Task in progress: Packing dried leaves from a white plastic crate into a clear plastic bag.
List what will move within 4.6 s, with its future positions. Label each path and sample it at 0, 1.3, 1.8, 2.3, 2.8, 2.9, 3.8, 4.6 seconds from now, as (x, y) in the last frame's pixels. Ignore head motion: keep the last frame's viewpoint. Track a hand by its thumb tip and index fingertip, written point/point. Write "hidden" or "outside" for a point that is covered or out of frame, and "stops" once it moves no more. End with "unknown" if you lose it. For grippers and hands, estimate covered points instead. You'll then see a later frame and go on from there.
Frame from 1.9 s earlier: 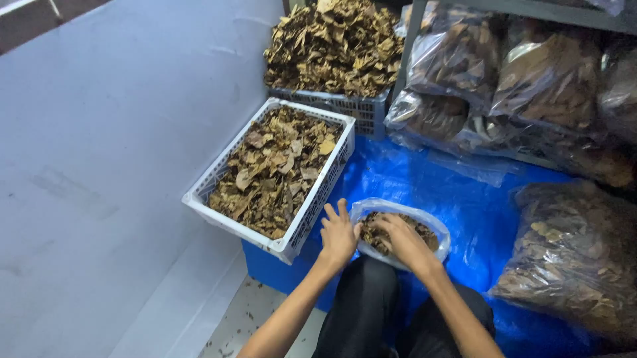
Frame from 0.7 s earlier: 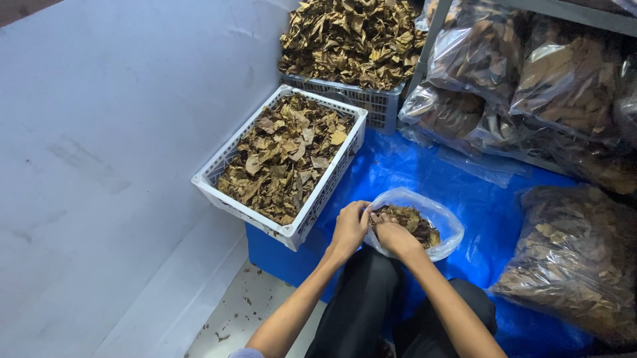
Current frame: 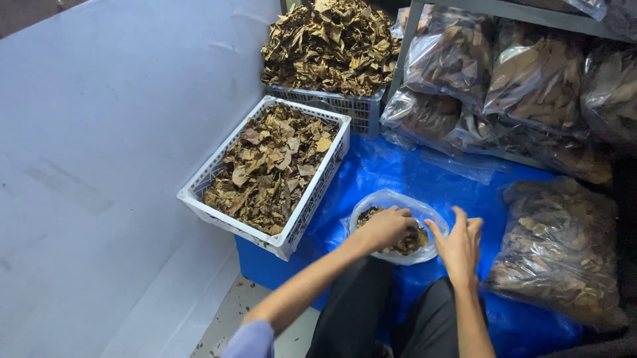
left hand: (405, 236)/(410, 231) (407, 246)/(420, 236) (415, 249)/(424, 238) (386, 240)/(396, 236) (238, 200)/(227, 180) (247, 195)/(230, 176) (240, 182)/(239, 174) (234, 179)/(221, 168)

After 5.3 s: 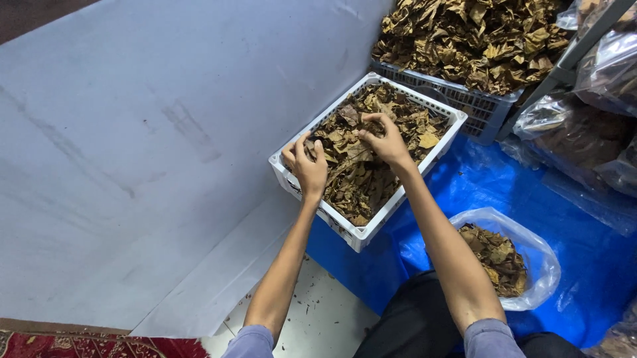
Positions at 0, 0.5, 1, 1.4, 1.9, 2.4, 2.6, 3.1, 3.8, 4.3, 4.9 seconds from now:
handful of dried leaves: (367, 131) (376, 130) (413, 165) (491, 240) (512, 246) (494, 245) hidden hidden hidden hidden hidden
left hand: (318, 142)/(311, 133) (326, 124)/(337, 118) (395, 144)/(414, 137) (506, 220)/(499, 214) (513, 222)/(487, 209) (476, 248)/(467, 234) (471, 253)/(460, 236) (466, 254)/(472, 242) (461, 240)/(474, 226) (344, 157)/(337, 137) (347, 146)/(343, 138)
right hand: (355, 134)/(359, 118) (376, 118)/(374, 108) (409, 158)/(409, 156) (499, 226)/(487, 226) (549, 232)/(525, 235) (496, 245)/(494, 240) (493, 256)/(501, 256) (483, 270)/(483, 248) (465, 261)/(467, 257) (424, 216)/(428, 209) (354, 158)/(361, 137)

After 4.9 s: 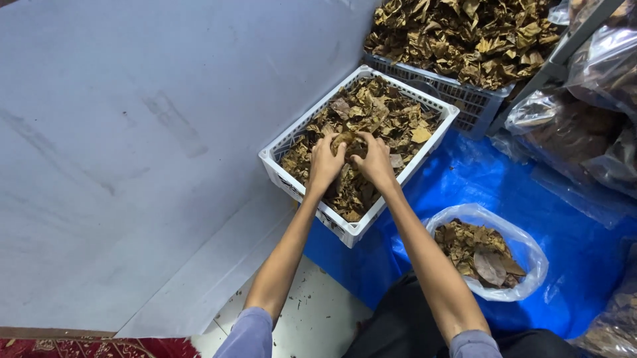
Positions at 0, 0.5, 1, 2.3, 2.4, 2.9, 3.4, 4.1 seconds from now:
handful of dried leaves: (348, 145) (348, 145) (377, 136) (496, 245) (497, 245) (509, 256) hidden hidden
left hand: (344, 145)/(339, 136) (333, 127)/(343, 131) (326, 113)/(307, 99) (498, 232)/(477, 215) (497, 236)/(482, 215) (348, 193)/(349, 171) (333, 178)/(323, 158) (332, 181)/(341, 167)
right hand: (351, 157)/(357, 135) (354, 146)/(354, 130) (372, 128)/(374, 119) (501, 242)/(494, 230) (501, 245)/(497, 231) (440, 226)/(443, 205) (348, 192)/(359, 158) (358, 164)/(368, 149)

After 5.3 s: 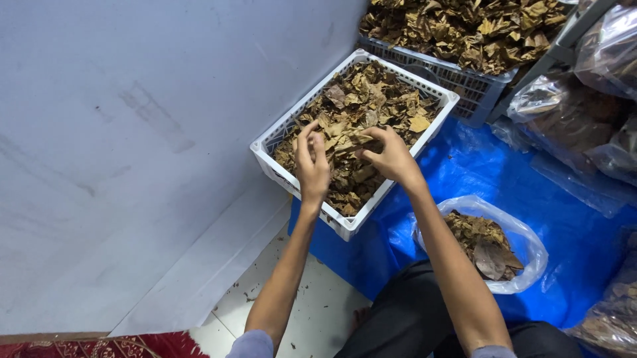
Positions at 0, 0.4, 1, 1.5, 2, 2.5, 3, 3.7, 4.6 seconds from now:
handful of dried leaves: (348, 145) (355, 140) (383, 153) (482, 231) (491, 232) (497, 237) (487, 235) hidden hidden
left hand: (320, 133)/(318, 122) (341, 128)/(349, 123) (366, 152)/(373, 146) (460, 208)/(462, 202) (484, 206)/(476, 200) (493, 233)/(508, 202) (492, 219)/(501, 215) (478, 221)/(490, 218) (318, 164)/(303, 135)
right hand: (359, 152)/(359, 137) (345, 143)/(350, 124) (391, 142)/(391, 133) (498, 228)/(505, 220) (544, 236)/(557, 235) (529, 246)/(534, 226) (475, 254)/(480, 244) (497, 260)/(496, 256) (355, 181)/(350, 140)

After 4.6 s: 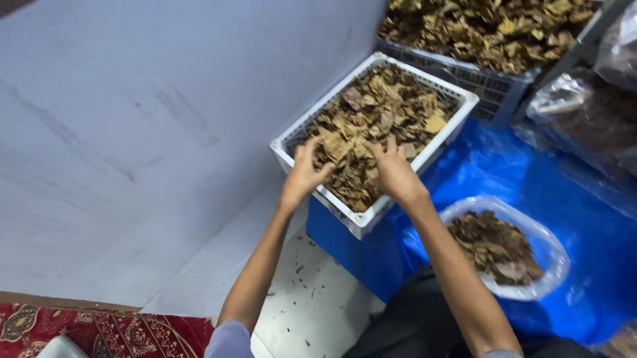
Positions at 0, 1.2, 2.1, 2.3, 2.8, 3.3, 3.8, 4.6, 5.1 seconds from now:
open clear plastic bag: (501, 248) (501, 248) (501, 248) (501, 248) (501, 248) (501, 248) (501, 248) (501, 248) (499, 231)
handful of dried leaves: hidden (392, 119) (462, 204) (486, 222) (507, 229) (499, 233) hidden hidden hidden
left hand: (334, 165)/(321, 138) (340, 140)/(351, 143) (446, 182)/(463, 182) (472, 197)/(483, 199) (508, 217)/(502, 198) (498, 225)/(507, 213) (469, 235)/(475, 209) (487, 242)/(467, 215) (510, 257)/(503, 240)
right hand: (369, 184)/(366, 144) (383, 121)/(390, 102) (456, 216)/(484, 186) (485, 237)/(519, 213) (524, 236)/(534, 226) (482, 248)/(489, 235) (514, 224)/(511, 218) (555, 220)/(563, 221) (539, 224)/(544, 214)

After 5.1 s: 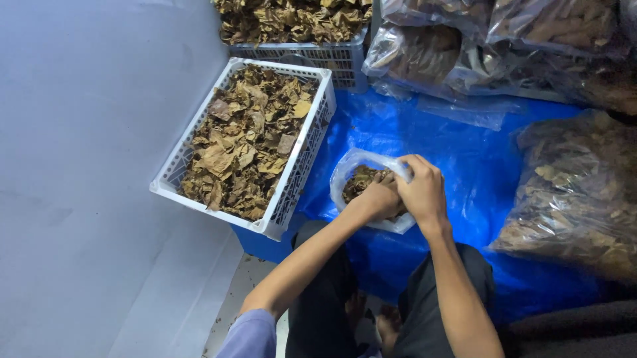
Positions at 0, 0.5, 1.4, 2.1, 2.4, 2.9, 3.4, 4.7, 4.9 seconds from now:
open clear plastic bag: (376, 191) (375, 192) (387, 186) (394, 185) (393, 188) (395, 188) (391, 187) (389, 194) (389, 194)
left hand: (406, 207)/(400, 194) (408, 208)/(407, 200) (348, 191)/(346, 200) (350, 185)/(348, 196) (360, 190)/(353, 203) (349, 186)/(341, 195) (358, 207)/(347, 204) (214, 164)/(208, 155) (205, 151)/(202, 141)
right hand: (398, 174)/(397, 164) (403, 170)/(402, 159) (359, 204)/(355, 198) (363, 198)/(359, 185) (370, 210)/(368, 191) (372, 215)/(370, 178) (384, 211)/(369, 184) (260, 123)/(259, 123) (264, 123)/(265, 107)

